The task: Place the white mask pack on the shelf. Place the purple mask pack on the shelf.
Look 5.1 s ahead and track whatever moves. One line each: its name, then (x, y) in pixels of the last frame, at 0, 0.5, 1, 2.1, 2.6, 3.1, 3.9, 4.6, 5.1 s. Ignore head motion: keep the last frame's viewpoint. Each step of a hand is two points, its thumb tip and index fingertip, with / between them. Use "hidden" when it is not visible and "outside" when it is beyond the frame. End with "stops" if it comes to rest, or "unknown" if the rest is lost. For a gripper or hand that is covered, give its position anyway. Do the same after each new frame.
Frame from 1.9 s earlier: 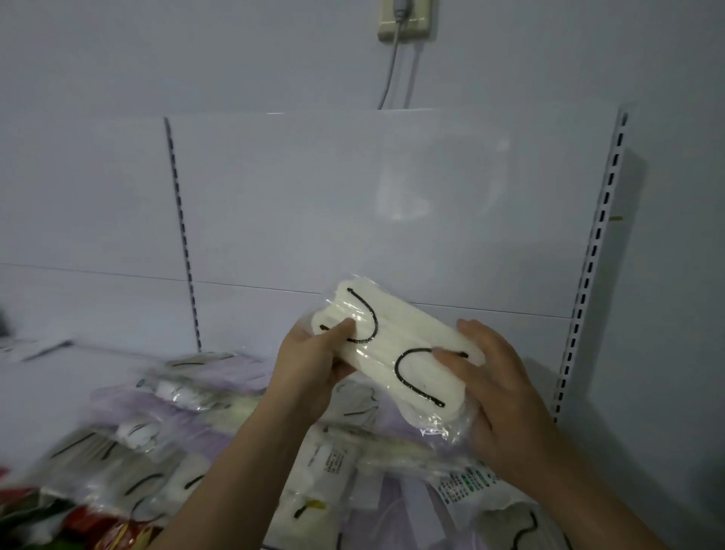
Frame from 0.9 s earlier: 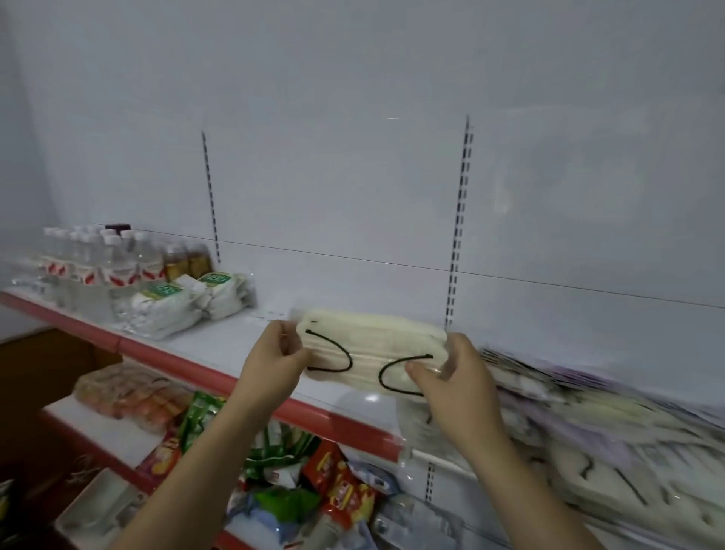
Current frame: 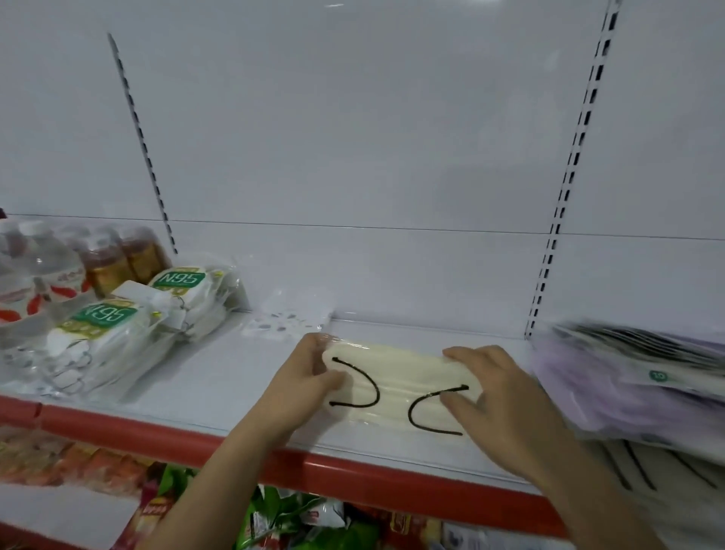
white mask pack with black loops: (399, 388) (396, 325) (395, 337) (400, 335) stops
left hand: (339, 378)/(341, 349) (350, 323)/(339, 294) (360, 341)/(356, 333) (550, 336)/(558, 344) outside outside outside outside outside
right hand: (441, 389)/(436, 346) (433, 314)/(453, 282) (415, 354)/(428, 331) (642, 360)/(640, 336) outside outside outside outside outside

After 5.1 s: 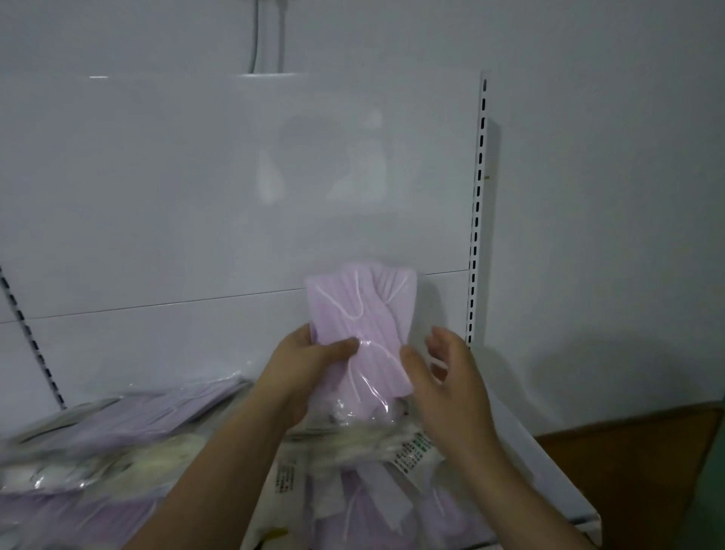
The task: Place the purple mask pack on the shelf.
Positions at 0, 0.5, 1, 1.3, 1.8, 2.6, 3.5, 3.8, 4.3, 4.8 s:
purple mask pack: (360, 338) (221, 339) outside outside outside outside outside stops
left hand: (355, 348)/(352, 335) (228, 361)/(233, 326) outside outside outside outside outside outside outside (35, 453)/(31, 454)
right hand: (403, 348)/(420, 327) (250, 364)/(267, 314) outside outside outside outside outside outside outside/(2, 394) (90, 446)/(116, 427)

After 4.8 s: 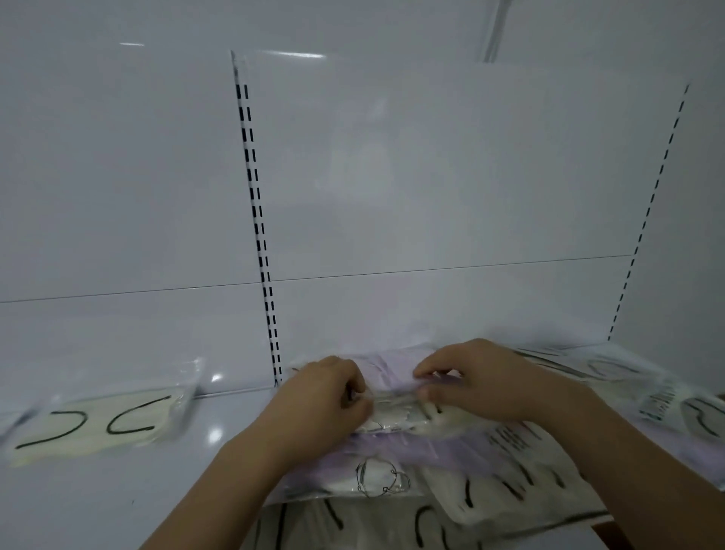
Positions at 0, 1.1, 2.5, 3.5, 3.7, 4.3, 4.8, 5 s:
purple mask pack: (391, 369) (372, 298) (73, 433) (70, 516) (77, 511) (72, 499) outside outside
left hand: (367, 394)/(362, 394) (333, 271)/(370, 309) outside/(12, 435) outside outside outside outside outside
right hand: (419, 388)/(414, 375) (406, 316)/(383, 299) (31, 494)/(45, 448) (74, 485)/(72, 443) (116, 498)/(95, 489) (99, 508)/(134, 432) outside/(10, 427) outside

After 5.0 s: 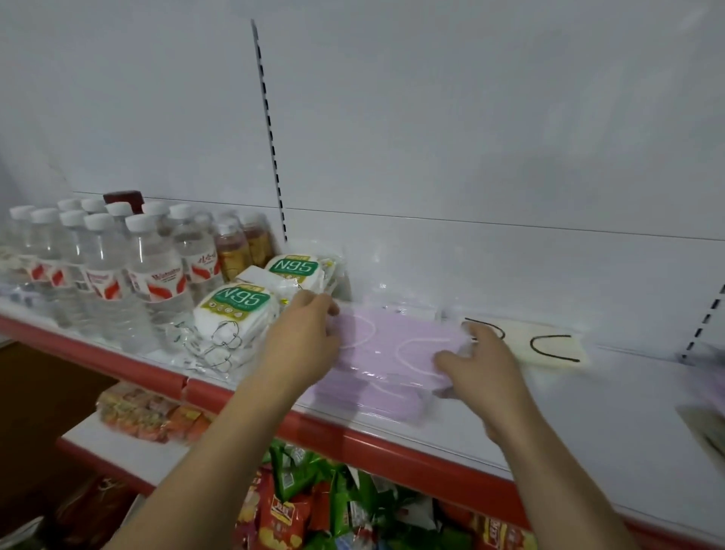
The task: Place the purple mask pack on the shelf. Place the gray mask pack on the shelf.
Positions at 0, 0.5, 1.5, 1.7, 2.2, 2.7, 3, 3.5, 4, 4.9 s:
purple mask pack: (391, 346) (367, 378) (343, 381) stops
left hand: (326, 326)/(334, 308) (366, 355)/(367, 320) (394, 342)/(401, 333) (457, 345)/(466, 333) outside outside outside outside outside outside
right hand: (440, 361)/(457, 324) (399, 372)/(425, 326) (431, 372)/(438, 341) (499, 374)/(507, 341) outside outside outside outside outside outside

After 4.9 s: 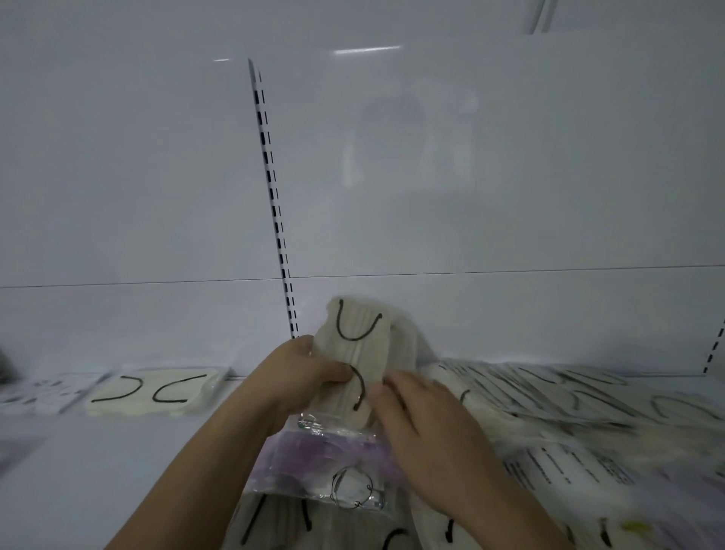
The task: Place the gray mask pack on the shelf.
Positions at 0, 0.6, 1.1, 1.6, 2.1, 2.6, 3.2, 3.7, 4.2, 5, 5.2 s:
gray mask pack: (353, 365) (251, 339) (143, 410) (170, 400) (166, 469) (174, 457) (164, 460) (130, 461) stops
gray mask pack: (527, 389) (527, 389) (527, 389) (527, 389) (527, 389) (527, 389) (527, 389) (527, 389) (527, 389) (527, 389) (552, 387)
left hand: (356, 371)/(344, 355) (221, 379)/(229, 349) (31, 476)/(62, 415) (49, 443)/(70, 411) (21, 469)/(37, 444) (53, 508)/(106, 436) (42, 476)/(106, 421) (198, 403)/(216, 410) (474, 379)/(488, 381) (537, 400)/(514, 366) (522, 381)/(511, 358)
right hand: (374, 380)/(381, 402) (249, 375)/(250, 325) (39, 469)/(90, 416) (62, 470)/(80, 434) (128, 465)/(127, 446) (99, 471)/(145, 422) (98, 463)/(126, 418) (246, 422)/(240, 395) (642, 397)/(626, 357) (612, 400)/(597, 403) (585, 420)/(568, 394)

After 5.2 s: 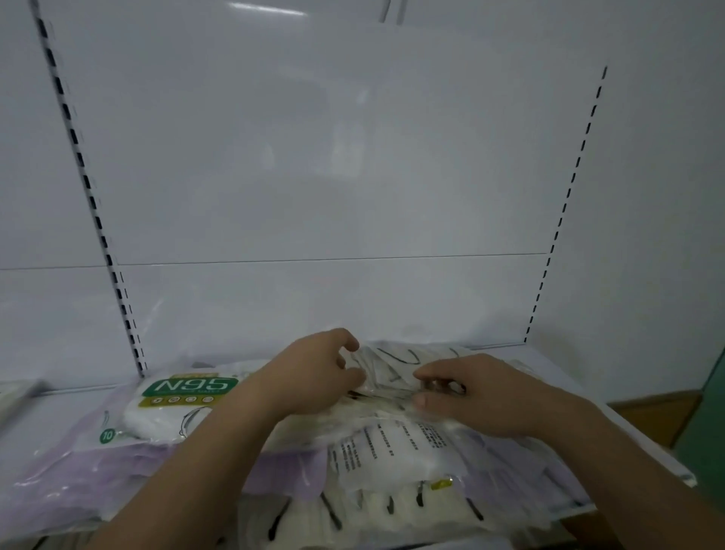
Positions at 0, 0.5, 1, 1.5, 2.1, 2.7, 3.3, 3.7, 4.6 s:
gray mask pack: (397, 366) (391, 355) (388, 369) (384, 332) (379, 327) (370, 370) (366, 359) (364, 349) (367, 326)
left hand: (364, 364)/(361, 342) (365, 324)/(360, 314) (353, 320)/(361, 323) (333, 327)/(343, 336) (316, 333)/(330, 332) (377, 349)/(339, 330) (363, 362)/(377, 346) (365, 351)/(373, 334) (384, 308)/(330, 283)
right hand: (413, 395)/(408, 372) (425, 340)/(443, 357) (419, 354)/(411, 366) (416, 313)/(445, 317) (413, 301)/(439, 308) (415, 315)/(391, 328) (519, 402)/(483, 376) (512, 269)/(505, 293) (522, 388)/(498, 384)

